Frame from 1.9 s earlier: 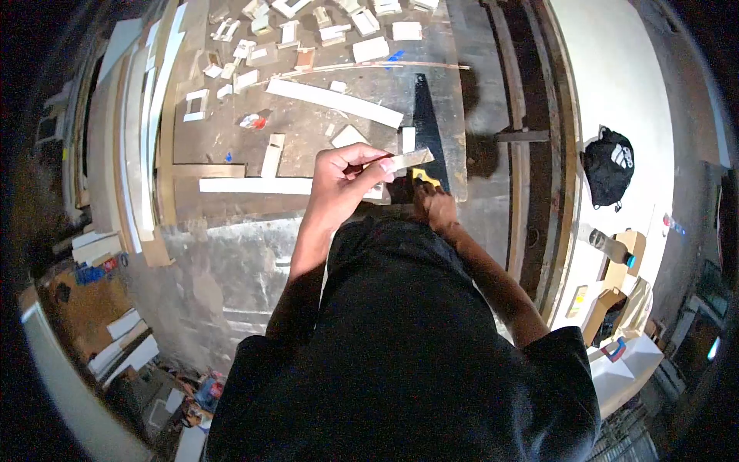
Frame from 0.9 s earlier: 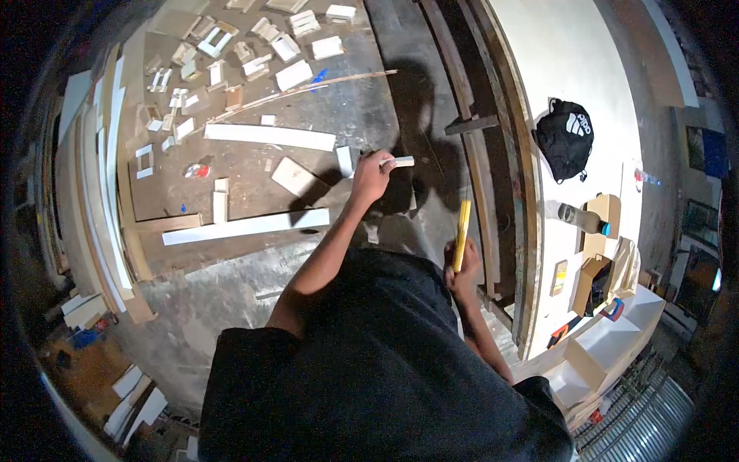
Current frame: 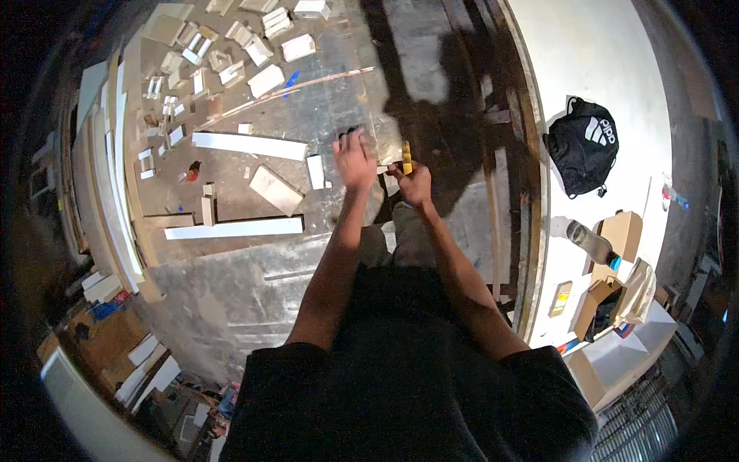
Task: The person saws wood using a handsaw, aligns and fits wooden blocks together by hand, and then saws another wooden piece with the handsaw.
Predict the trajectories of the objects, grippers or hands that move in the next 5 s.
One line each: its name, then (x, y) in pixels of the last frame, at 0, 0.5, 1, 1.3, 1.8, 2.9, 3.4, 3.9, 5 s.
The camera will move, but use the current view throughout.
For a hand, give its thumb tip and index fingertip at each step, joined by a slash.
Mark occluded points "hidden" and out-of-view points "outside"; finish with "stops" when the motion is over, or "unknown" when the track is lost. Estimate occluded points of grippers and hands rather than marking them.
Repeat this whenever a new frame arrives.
handsaw with yellow handle: (405, 144) (404, 143) (404, 142) (402, 141) (422, 161) (387, 175) (392, 182) (394, 181) (387, 183)
right hand: (391, 167)/(394, 168) (391, 165)/(393, 168) (393, 164)/(395, 166) (394, 163)/(396, 167) (424, 211)/(424, 217) (400, 227)/(404, 227) (399, 238)/(413, 232) (395, 236)/(403, 231) (387, 227)/(405, 231)

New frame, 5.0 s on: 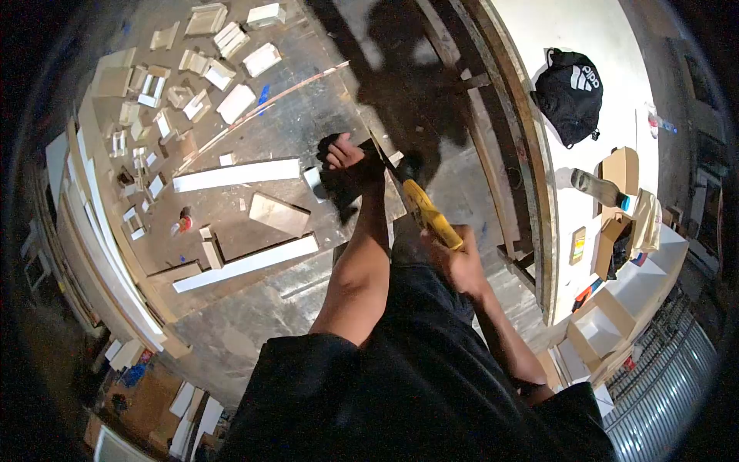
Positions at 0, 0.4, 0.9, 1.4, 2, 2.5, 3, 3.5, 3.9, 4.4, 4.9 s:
right hand: (421, 233)/(436, 229) (433, 233)/(448, 239) (432, 239)/(447, 234) (420, 233)/(435, 228) (423, 249)/(439, 245) (425, 244)/(432, 240) (425, 242)/(439, 226) (429, 237)/(443, 230) (427, 240)/(443, 234) (423, 244)/(426, 239) (427, 240)/(443, 237)

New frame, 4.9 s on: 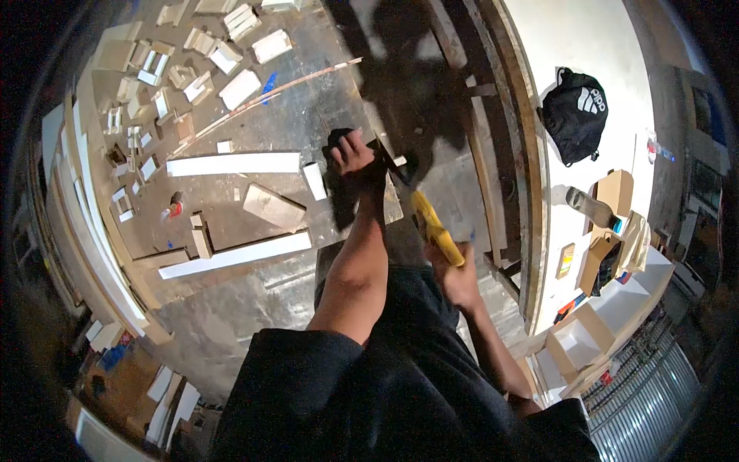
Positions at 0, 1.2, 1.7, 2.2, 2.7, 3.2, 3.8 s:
right hand: (427, 250)/(442, 247) (419, 253)/(430, 245) (425, 255)/(432, 249) (427, 258)/(438, 253) (426, 251)/(441, 247) (427, 251)/(433, 254) (424, 251)/(426, 253)

